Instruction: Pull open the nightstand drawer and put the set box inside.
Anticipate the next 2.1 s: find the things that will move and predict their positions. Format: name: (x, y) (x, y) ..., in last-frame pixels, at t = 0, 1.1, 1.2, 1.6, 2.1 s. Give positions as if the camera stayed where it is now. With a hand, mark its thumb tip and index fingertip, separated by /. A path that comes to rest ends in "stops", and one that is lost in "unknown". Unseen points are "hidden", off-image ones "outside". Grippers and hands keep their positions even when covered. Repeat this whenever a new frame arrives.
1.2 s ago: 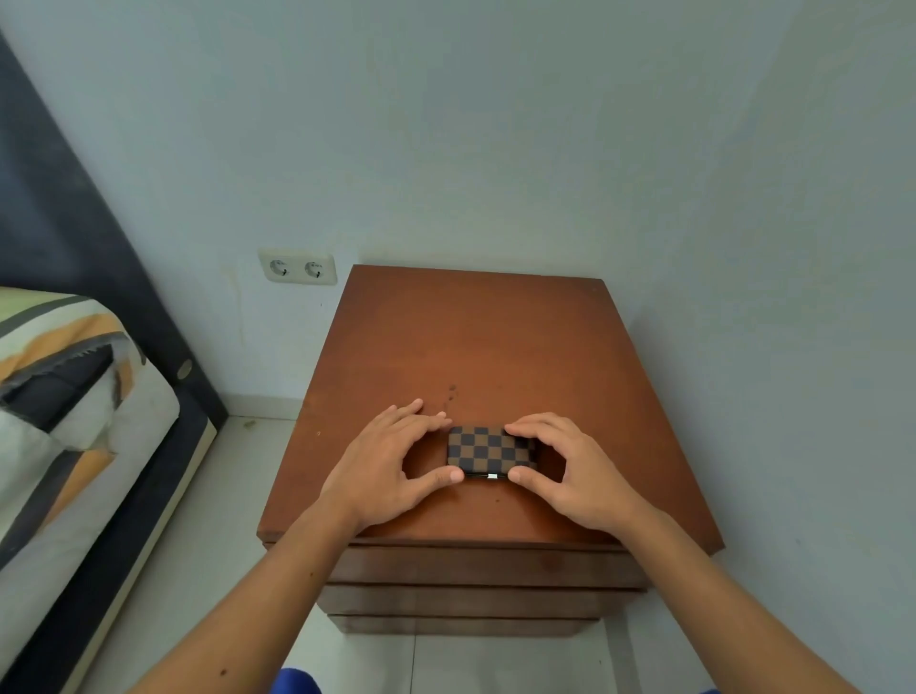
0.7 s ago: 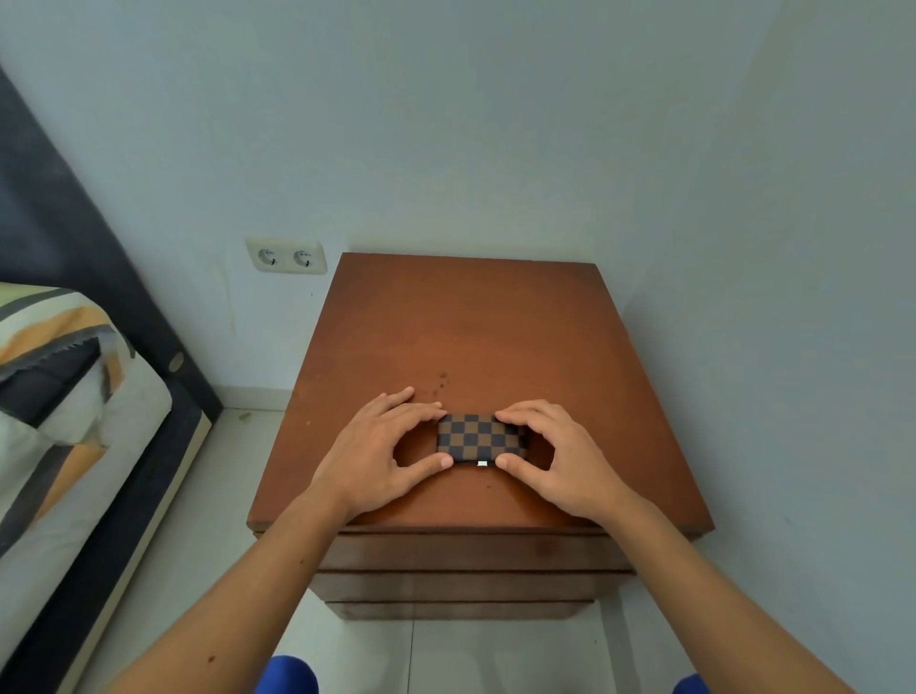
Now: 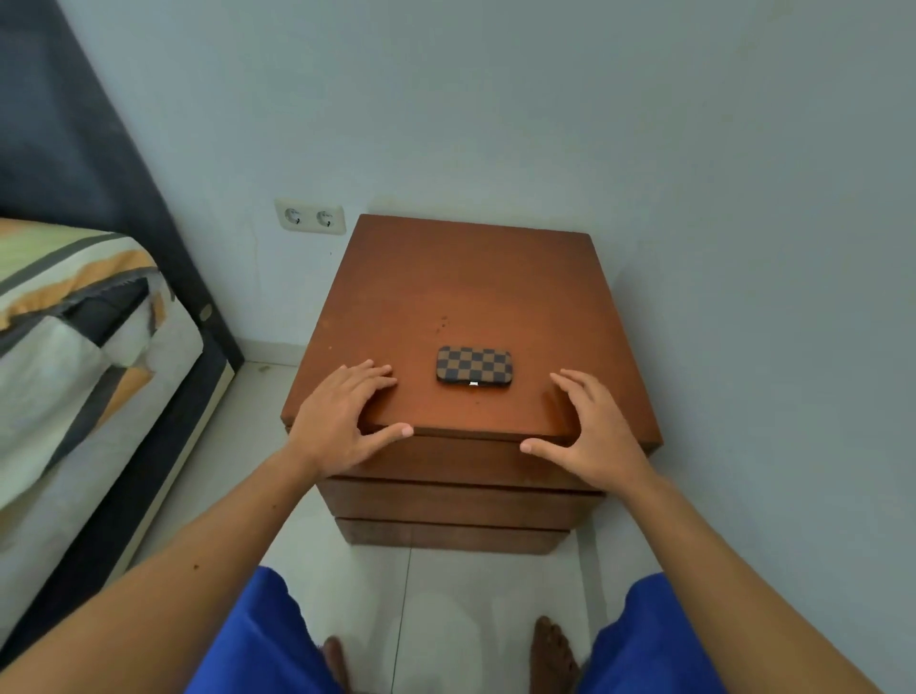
wooden nightstand drawer: (465, 459) (466, 503) (464, 518) (463, 571) (462, 577)
left hand: (412, 424)/(393, 375) (318, 489)/(296, 468) (313, 506)/(286, 480) (292, 567)/(264, 539) (352, 489)/(314, 427)
right hand: (522, 442)/(554, 373) (607, 509)/(632, 496) (613, 527)/(637, 513) (630, 587)/(651, 567) (558, 476)/(601, 413)

